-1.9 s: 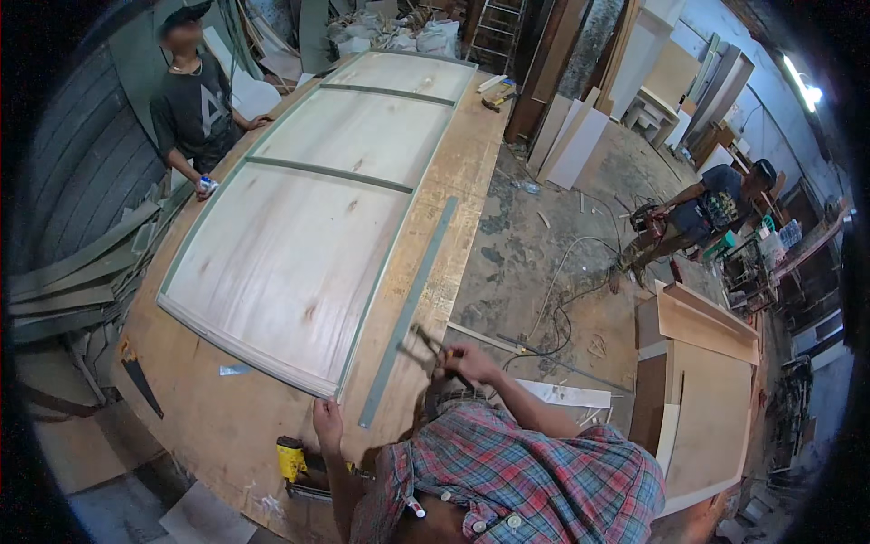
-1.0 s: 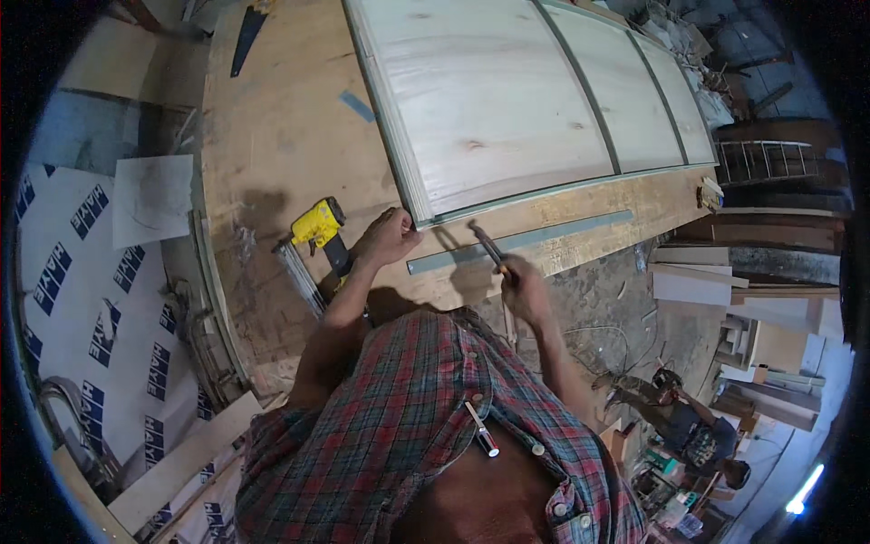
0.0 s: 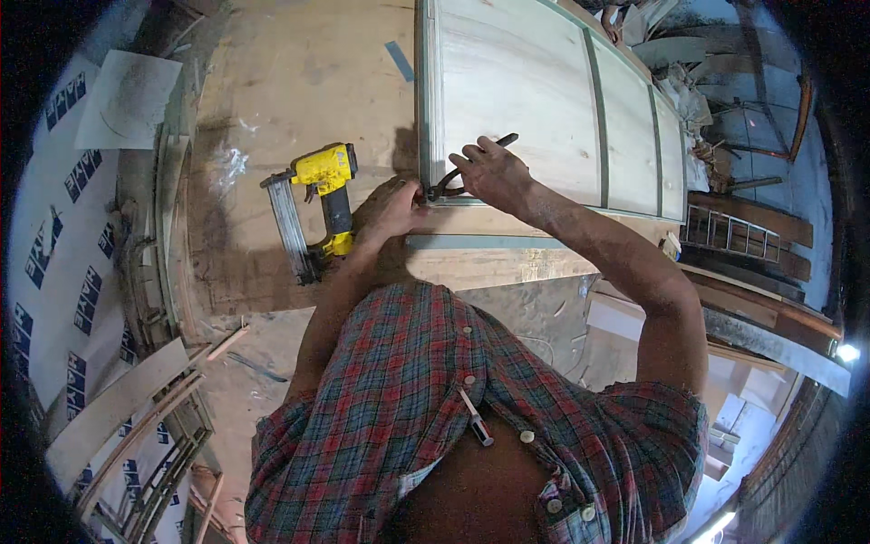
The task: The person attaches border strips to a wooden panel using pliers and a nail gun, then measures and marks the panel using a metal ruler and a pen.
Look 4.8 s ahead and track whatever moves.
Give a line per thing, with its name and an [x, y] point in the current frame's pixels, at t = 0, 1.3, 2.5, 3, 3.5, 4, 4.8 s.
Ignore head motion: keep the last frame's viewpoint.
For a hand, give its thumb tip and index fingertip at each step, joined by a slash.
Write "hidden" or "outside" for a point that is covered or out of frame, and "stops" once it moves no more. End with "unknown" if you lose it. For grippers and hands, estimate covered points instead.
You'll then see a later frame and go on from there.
black pincer pliers: [466, 170] [452, 160] [469, 168] [460, 168] [452, 171] [466, 170] [457, 159]
left hand: [429, 209]/[420, 193] [429, 223]/[422, 207] [437, 215]/[428, 201] [437, 218]/[429, 204] [434, 227]/[427, 208] [432, 216]/[427, 202] [437, 213]/[425, 202]
right hand: [481, 180]/[482, 178] [466, 150]/[465, 149] [473, 172]/[482, 168] [476, 164]/[474, 161] [470, 169]/[467, 163] [479, 169]/[478, 163] [458, 160]/[453, 154]

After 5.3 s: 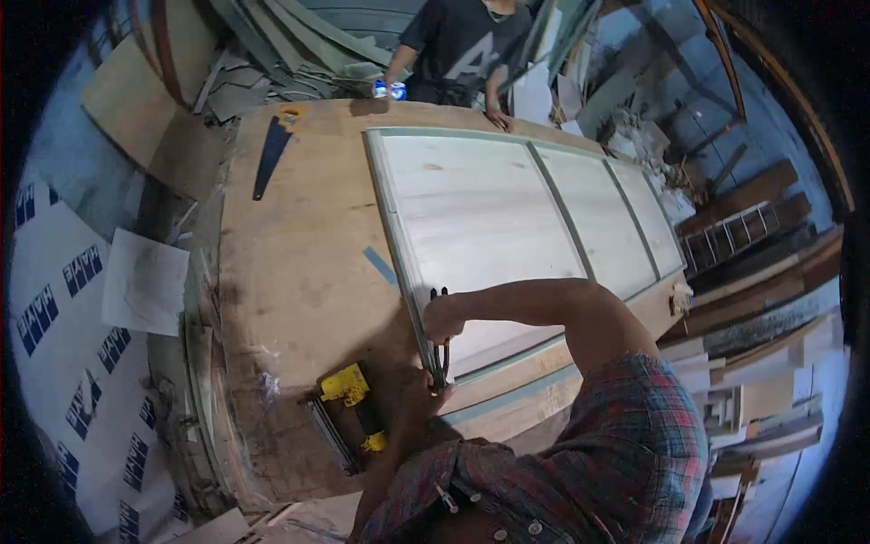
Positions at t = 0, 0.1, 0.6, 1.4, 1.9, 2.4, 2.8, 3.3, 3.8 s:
black pincer pliers: [440, 343] [436, 339] [431, 342] [448, 343] [453, 350] [457, 304] [492, 386] [473, 411] [477, 367]
left hand: [450, 391]/[431, 387] [446, 389]/[430, 383] [446, 378]/[440, 373] [436, 398]/[423, 380] [441, 394]/[427, 375] [432, 391]/[422, 379] [433, 385]/[426, 381] [429, 387]/[423, 376] [437, 389]/[428, 375]
right hand: [448, 335]/[447, 333] [441, 341]/[440, 338] [439, 347]/[426, 341] [451, 361]/[456, 358] [458, 347]/[457, 343] [473, 308]/[467, 310] [488, 391]/[485, 397] [499, 423]/[487, 413] [489, 380]/[489, 370]

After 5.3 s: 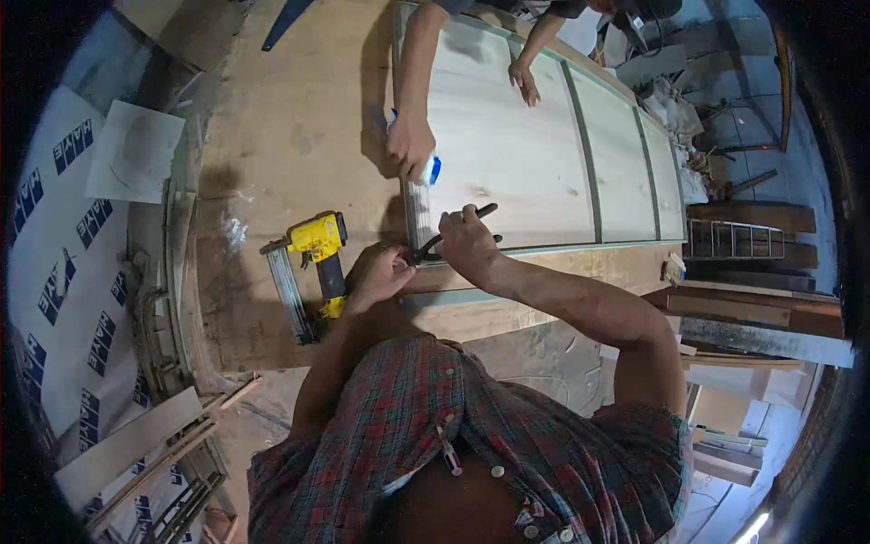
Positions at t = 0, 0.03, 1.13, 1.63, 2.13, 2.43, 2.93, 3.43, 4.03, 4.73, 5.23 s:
black pincer pliers: [451, 237] [452, 236] [511, 255] [583, 258] [547, 251] [508, 263] [486, 288] [537, 271] [688, 263] [471, 247] [533, 241]
left hand: [413, 272]/[407, 258] [413, 272]/[407, 257] [398, 271]/[394, 256] [388, 261]/[387, 251] [381, 253]/[380, 244] [384, 257]/[382, 251] [382, 245]/[383, 242] [370, 241]/[370, 240] [367, 243]/[361, 238] [386, 255]/[384, 248] [381, 258]/[379, 247]
right hand: [462, 248]/[462, 242] [462, 248]/[461, 242] [532, 271]/[519, 269] [587, 269]/[584, 269] [548, 271]/[547, 264] [508, 284]/[508, 277] [480, 305]/[482, 297] [531, 275]/[528, 275] [689, 255]/[682, 254] [478, 273]/[470, 258] [536, 256]/[533, 249]

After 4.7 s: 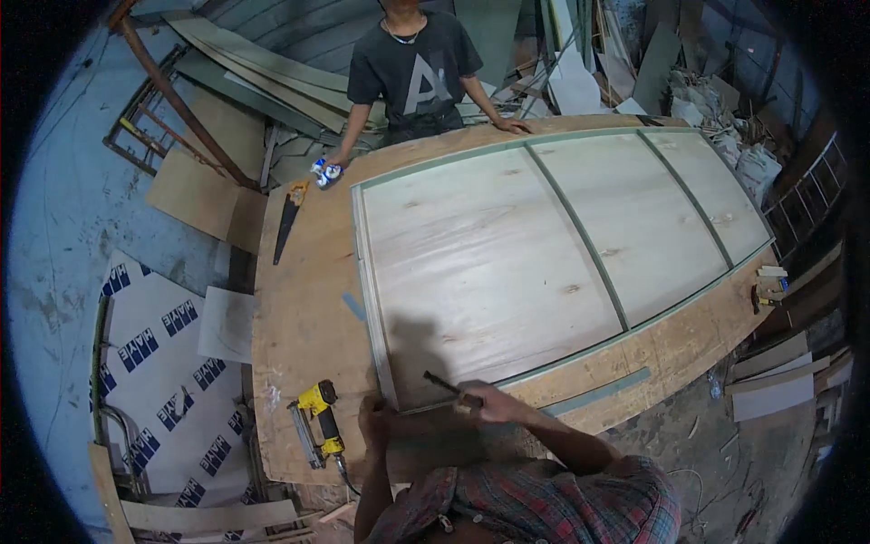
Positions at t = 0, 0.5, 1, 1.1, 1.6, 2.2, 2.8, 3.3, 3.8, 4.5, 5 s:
black pincer pliers: [455, 389] [523, 365] [489, 392] [501, 399] [537, 368] [507, 391] [488, 412] [437, 386] [418, 387] [413, 362] [436, 379]
long grey-green strip: [571, 403] [571, 403] [571, 403] [571, 403] [574, 397] [326, 294] stops
left hand: [385, 406]/[382, 400] [381, 408]/[379, 400] [400, 426]/[392, 411] [428, 442]/[417, 423] [452, 444]/[451, 427] [307, 327]/[297, 322] [378, 413]/[375, 405] [400, 417]/[393, 408] [406, 420]/[396, 404] [401, 421]/[389, 406] [408, 425]/[398, 406]
right hand: [467, 412]/[457, 399] [531, 380]/[525, 374] [499, 411]/[500, 409] [508, 421]/[508, 420] [527, 404]/[529, 400] [507, 419]/[507, 417] [504, 432]/[499, 419] [458, 393]/[442, 386] [425, 394]/[427, 384] [418, 351]/[418, 351] [450, 377]/[444, 373]

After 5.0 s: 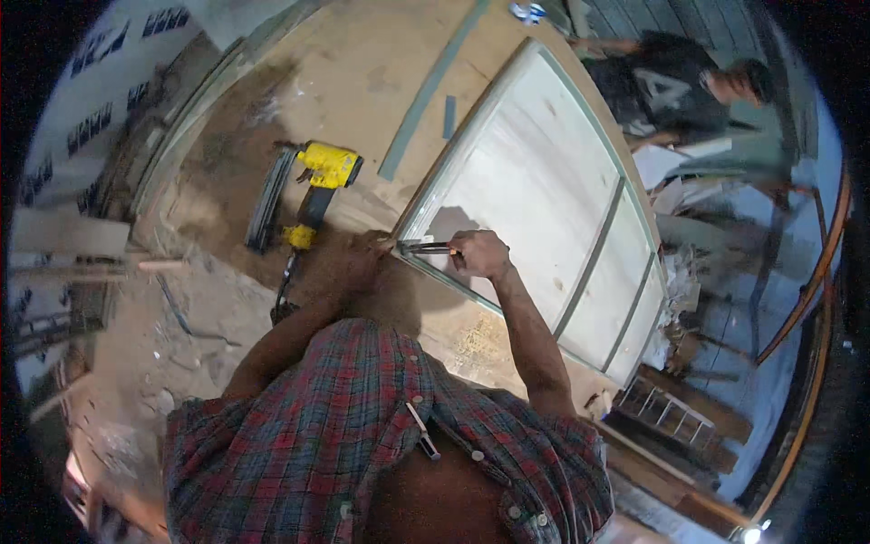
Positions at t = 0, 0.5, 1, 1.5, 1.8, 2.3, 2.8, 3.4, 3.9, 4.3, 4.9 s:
black pincer pliers: [442, 249] [451, 245] [427, 276] [438, 283] [435, 287] [428, 296] [444, 273] [433, 243] [445, 231] [438, 255] [437, 248]
left hand: [384, 267]/[391, 241] [377, 266]/[391, 244] [378, 251]/[383, 242] [375, 232]/[370, 232] [384, 242]/[378, 241] [388, 252]/[392, 238] [389, 251]/[392, 235] [392, 252]/[397, 235] [389, 251]/[399, 235] [389, 253]/[393, 241] [388, 253]/[395, 241]
right hand: [459, 262]/[452, 250] [445, 252]/[441, 244] [408, 283]/[410, 270] [402, 286]/[403, 280] [404, 302]/[404, 297] [440, 322]/[435, 299] [459, 283]/[449, 260] [464, 237]/[461, 235] [475, 222]/[473, 220] [455, 262]/[462, 257] [457, 247]/[464, 240]

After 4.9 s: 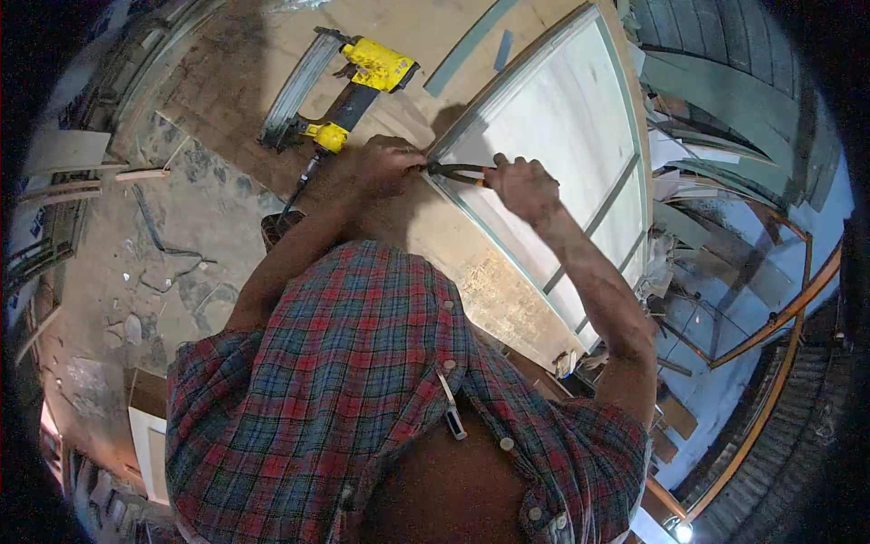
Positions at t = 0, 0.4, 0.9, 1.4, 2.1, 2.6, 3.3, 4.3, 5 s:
black pincer pliers: [480, 175] [480, 159] [478, 155] [546, 187] [443, 274] [468, 261] stops
large wooden panel with green border strips: [578, 190] [578, 190] [578, 190] [578, 190] [566, 194] [574, 211] [553, 180] [560, 197] [575, 214]
left hand: [412, 172]/[423, 161] [413, 177]/[427, 162] [419, 173]/[429, 161] [430, 173]/[425, 159] [406, 147]/[403, 118] [428, 206]/[435, 183] [504, 256]/[509, 246] [503, 267]/[510, 263] [471, 239]/[479, 228]
right hand: [492, 179]/[498, 174] [503, 161]/[490, 155] [492, 156]/[488, 151] [533, 211]/[531, 206] [420, 285]/[427, 273] [482, 282]/[489, 277] [482, 316]/[490, 311] [557, 323]/[565, 320] [553, 322]/[562, 318]

